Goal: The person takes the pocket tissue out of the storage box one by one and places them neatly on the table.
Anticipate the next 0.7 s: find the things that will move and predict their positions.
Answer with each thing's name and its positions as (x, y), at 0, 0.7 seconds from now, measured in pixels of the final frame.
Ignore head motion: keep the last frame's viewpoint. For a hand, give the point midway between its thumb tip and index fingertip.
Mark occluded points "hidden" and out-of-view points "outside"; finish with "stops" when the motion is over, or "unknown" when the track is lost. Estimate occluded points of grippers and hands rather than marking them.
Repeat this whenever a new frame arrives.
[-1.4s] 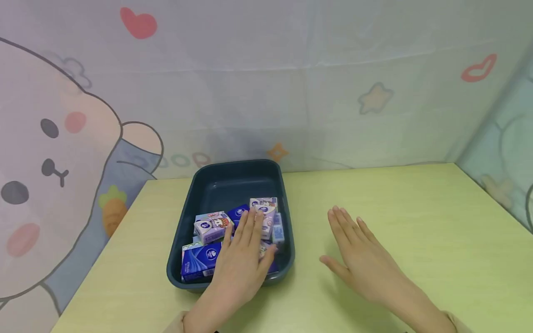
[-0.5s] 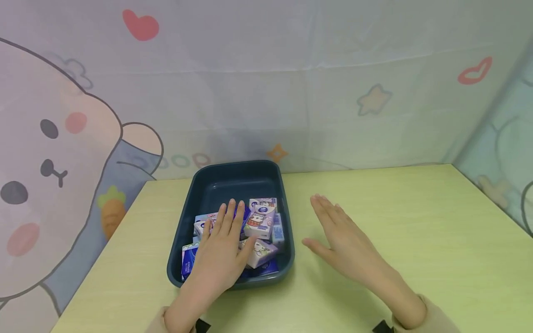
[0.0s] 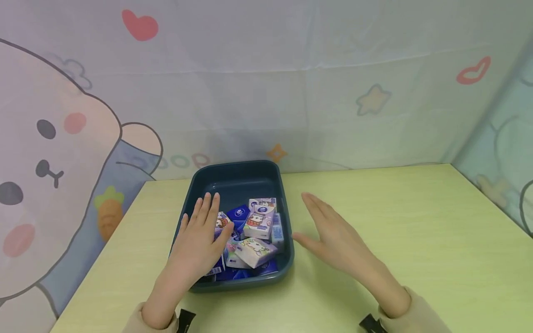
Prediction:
left hand: (227, 207) (208, 206)
right hand: (294, 210) (277, 208)

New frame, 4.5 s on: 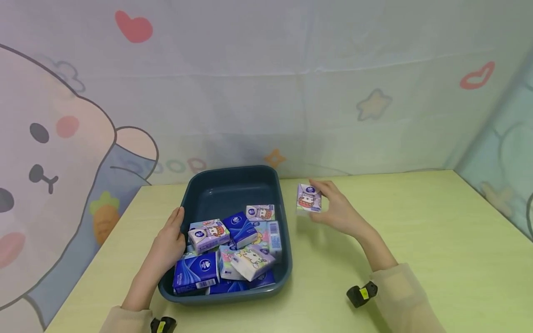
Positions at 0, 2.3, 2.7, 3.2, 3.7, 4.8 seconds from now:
purple tissue pack with red cartoon figure: (309, 199) (311, 214) stops
right hand: (305, 195) (307, 208) (307, 208) (304, 205) (301, 197) (265, 224)

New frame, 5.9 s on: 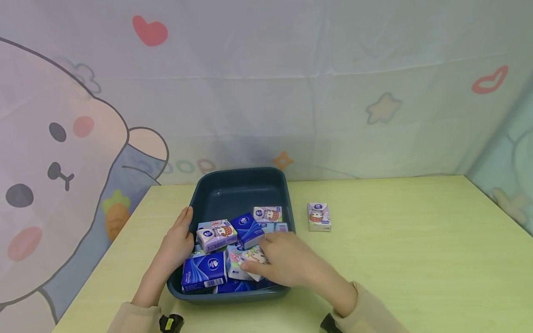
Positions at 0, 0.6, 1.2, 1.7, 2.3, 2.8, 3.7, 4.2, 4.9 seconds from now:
purple and yellow tissue pack with white cartoon figure: (257, 261) (257, 260) (256, 260) (256, 257) (262, 253) (275, 238) (321, 207) (332, 207) (338, 209)
right hand: (250, 250) (249, 249) (250, 252) (249, 247) (254, 246) (267, 230) (310, 203) (321, 202) (327, 205)

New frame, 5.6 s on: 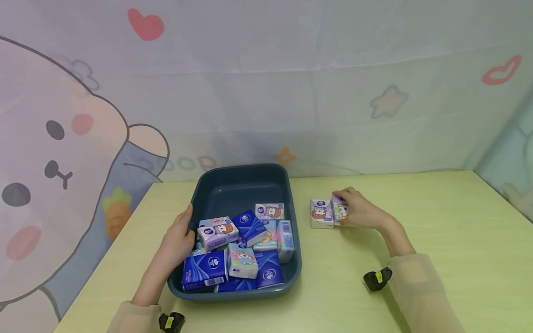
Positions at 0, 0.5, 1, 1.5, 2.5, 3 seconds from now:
right hand: (331, 206) (332, 208) (331, 209) (330, 208) (314, 197) (283, 214)

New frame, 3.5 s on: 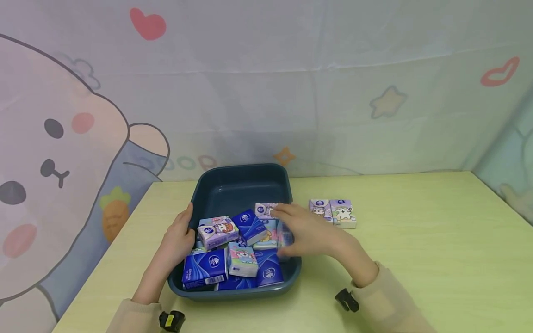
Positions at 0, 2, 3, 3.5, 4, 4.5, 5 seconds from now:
light blue pastel tissue pack: (285, 239) (284, 238) (289, 231) (299, 227) (317, 217) (337, 209) (351, 208)

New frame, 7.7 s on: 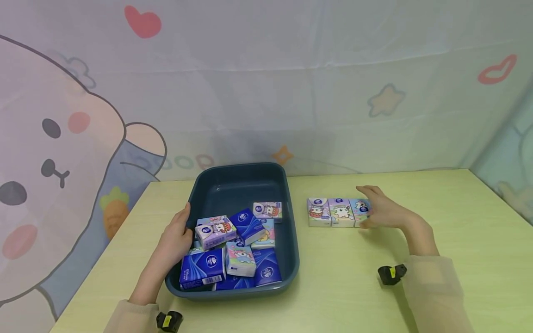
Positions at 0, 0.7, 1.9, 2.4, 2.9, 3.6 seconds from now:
right hand: (350, 203) (315, 196) (265, 211) (248, 218) (243, 220) (242, 221)

